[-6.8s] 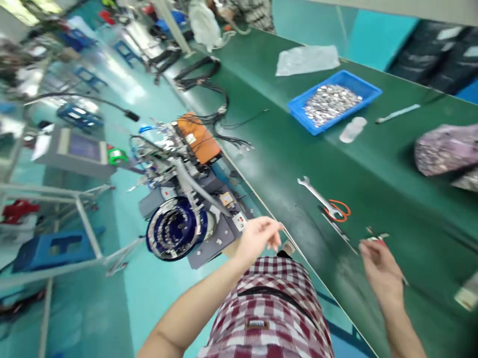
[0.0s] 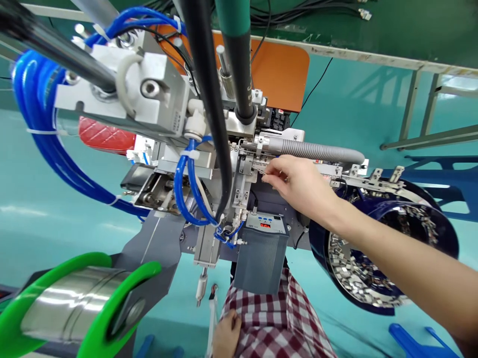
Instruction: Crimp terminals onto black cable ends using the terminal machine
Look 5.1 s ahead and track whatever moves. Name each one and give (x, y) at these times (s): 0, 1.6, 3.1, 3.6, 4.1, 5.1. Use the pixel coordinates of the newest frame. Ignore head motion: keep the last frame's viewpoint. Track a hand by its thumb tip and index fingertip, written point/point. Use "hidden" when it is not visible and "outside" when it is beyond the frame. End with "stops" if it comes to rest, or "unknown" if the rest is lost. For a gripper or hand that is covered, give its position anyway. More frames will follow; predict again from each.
thin metal pick tool: (260, 173) (259, 188) (260, 176) hidden hidden (333, 265)
right hand: (268, 175)/(268, 181) (254, 187)/(259, 191) (264, 182)/(267, 184) (270, 168)/(262, 173) (275, 169)/(267, 172) (344, 271)/(343, 280)

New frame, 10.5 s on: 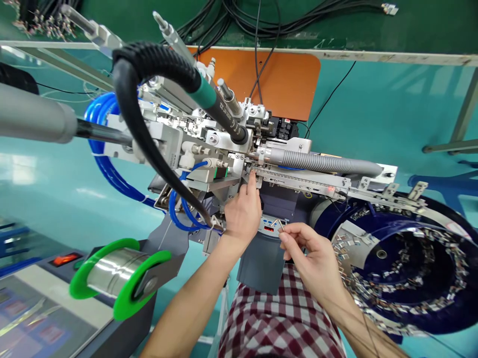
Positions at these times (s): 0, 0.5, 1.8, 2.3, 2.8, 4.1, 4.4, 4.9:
thin metal pick tool: (282, 227) (281, 228) (273, 176) (262, 175) (266, 173) stops
right hand: (282, 234)/(279, 236) (280, 237)/(278, 238) (282, 182)/(284, 180) (271, 183)/(268, 179) (275, 185)/(266, 180) (276, 184)/(269, 179) (274, 184)/(266, 179) (275, 184)/(266, 176)

